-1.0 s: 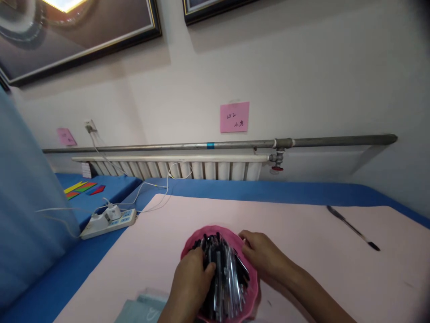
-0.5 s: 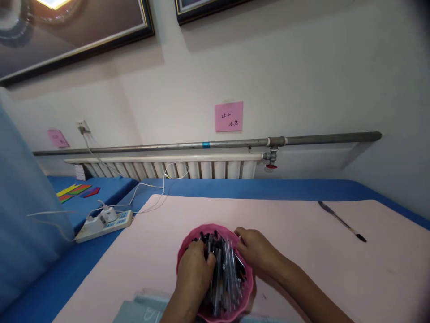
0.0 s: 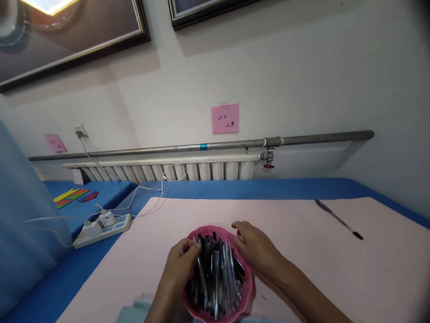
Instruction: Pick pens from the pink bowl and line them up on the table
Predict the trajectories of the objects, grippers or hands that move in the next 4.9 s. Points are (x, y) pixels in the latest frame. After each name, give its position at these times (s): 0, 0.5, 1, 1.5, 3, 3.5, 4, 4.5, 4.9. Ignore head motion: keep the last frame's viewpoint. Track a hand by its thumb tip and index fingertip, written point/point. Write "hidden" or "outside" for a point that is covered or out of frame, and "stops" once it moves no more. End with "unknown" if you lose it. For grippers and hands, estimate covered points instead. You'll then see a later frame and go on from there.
clear pen with black grip: (200, 267) (209, 266) (211, 244) (213, 245) (193, 242) (167, 244) (170, 243) (175, 243) (211, 248)
thin pen ink refill: hidden (204, 244) (234, 217) (233, 220) hidden hidden hidden hidden hidden
left hand: (201, 242)/(197, 253) (205, 240)/(203, 249) (206, 237)/(213, 241) (215, 245)/(222, 250) (195, 233)/(201, 232) (167, 225)/(174, 218) (171, 225)/(176, 219) (178, 228)/(184, 223) (212, 241)/(218, 239)
right hand: (236, 235)/(230, 233) (213, 270)/(210, 269) (228, 219)/(229, 224) (230, 217)/(230, 223) (227, 228)/(224, 228) (223, 241)/(217, 247) (205, 258)/(200, 263) (208, 238)/(199, 231) (221, 222)/(221, 218)

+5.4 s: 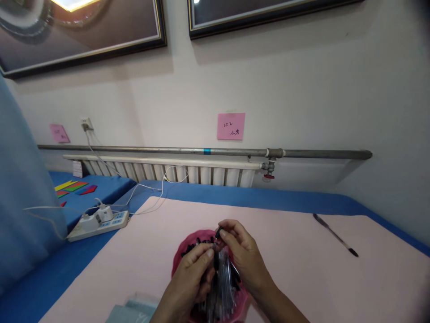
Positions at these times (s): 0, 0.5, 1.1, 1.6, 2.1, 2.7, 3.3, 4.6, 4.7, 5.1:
clear pen with black grip: (212, 250) (207, 255) (201, 257) (170, 240) (161, 242) (165, 247) (161, 247) (158, 242) (163, 241) hidden
left hand: (213, 248)/(218, 246) (219, 259)/(214, 239) (217, 266)/(211, 241) (185, 238)/(183, 236) (171, 242)/(170, 247) (170, 247)/(171, 253) (167, 249)/(167, 255) (167, 243)/(163, 249) (176, 244)/(171, 248) (212, 268)/(208, 264)
right hand: (220, 229)/(220, 225) (211, 242)/(210, 240) (202, 257)/(206, 262) (221, 232)/(218, 232) (235, 226)/(231, 228) (235, 238)/(229, 241) (228, 260)/(219, 266) (222, 266)/(214, 264) (218, 264)/(213, 260) (226, 255)/(215, 257)

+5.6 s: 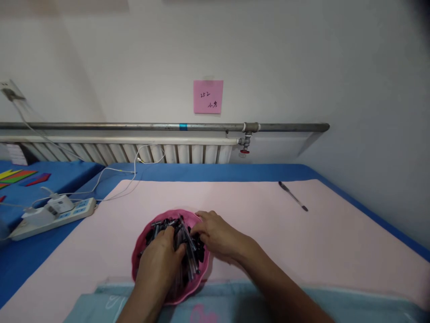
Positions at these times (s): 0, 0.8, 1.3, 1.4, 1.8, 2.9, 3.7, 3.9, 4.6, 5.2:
clear pen with black grip: hidden hidden hidden (163, 230) (162, 237) (181, 230) (182, 234) (185, 236) (183, 231) (183, 227)
left hand: (181, 240)/(177, 238) (180, 231)/(175, 235) (174, 226)/(175, 231) (175, 223)/(176, 227) (171, 221)/(176, 220) (186, 230)/(184, 248) (188, 231)/(185, 243) (189, 233)/(188, 244) (185, 228)/(183, 240) (185, 223)/(186, 232)
right hand: (202, 234)/(189, 239) (194, 234)/(192, 236) (194, 235)/(190, 236) (194, 236)/(190, 236) (199, 219)/(193, 221) (197, 222)/(191, 221) (196, 228)/(188, 228) (199, 231)/(191, 231) (187, 214)/(192, 234) (184, 218)/(186, 223)

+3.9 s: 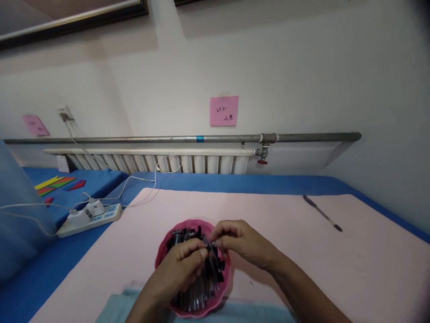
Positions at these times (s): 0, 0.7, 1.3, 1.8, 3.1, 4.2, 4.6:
clear pen with black grip: (205, 248) (203, 242) (203, 238) (202, 235) (202, 235) (181, 239) (182, 239)
left hand: (210, 245)/(208, 256) (206, 239)/(203, 252) (206, 235)/(206, 244) (205, 235)/(204, 244) (206, 234)/(206, 241) (180, 226)/(182, 223) (181, 226)/(182, 224)
right hand: (219, 244)/(211, 243) (208, 226)/(212, 246) (205, 229)/(206, 234) (203, 231)/(202, 232) (206, 229)/(204, 230) (221, 246)/(218, 255) (221, 240)/(214, 247)

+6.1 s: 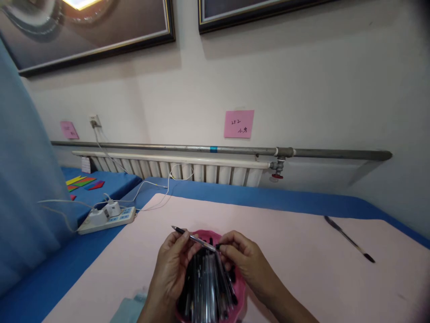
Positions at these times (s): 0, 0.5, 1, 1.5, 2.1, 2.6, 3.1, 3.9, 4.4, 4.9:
clear pen with black grip: (195, 239) (195, 237) (194, 237) (196, 238) (194, 238) (194, 239) (195, 240) (167, 235) (187, 238) (208, 240)
left hand: (191, 232)/(186, 234) (190, 231)/(184, 235) (204, 235)/(202, 236) (205, 236)/(202, 237) (204, 236)/(202, 238) (205, 237)/(203, 240) (205, 237)/(204, 240) (172, 243)/(175, 246) (187, 242)/(191, 247) (202, 246)/(205, 243)
right hand: (221, 246)/(220, 245) (219, 245)/(220, 246) (218, 248)/(215, 248) (219, 251)/(214, 256) (216, 251)/(217, 262) (214, 257)/(216, 262) (216, 257)/(214, 264) (230, 237)/(228, 245) (229, 239)/(225, 247) (228, 240)/(224, 247)

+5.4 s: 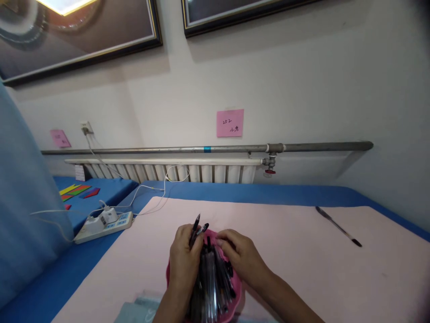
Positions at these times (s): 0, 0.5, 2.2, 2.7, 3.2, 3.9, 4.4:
clear pen with black grip: (193, 233) (205, 237) (308, 229) (318, 226) (327, 224) (322, 224) (322, 224)
clear and black pen cap: (203, 229) (227, 225) hidden hidden hidden hidden hidden
left hand: (201, 233)/(204, 229) (211, 241)/(213, 236) unknown
right hand: (220, 239)/(215, 243) (227, 224)/(226, 229) (318, 246)/(312, 248) unknown

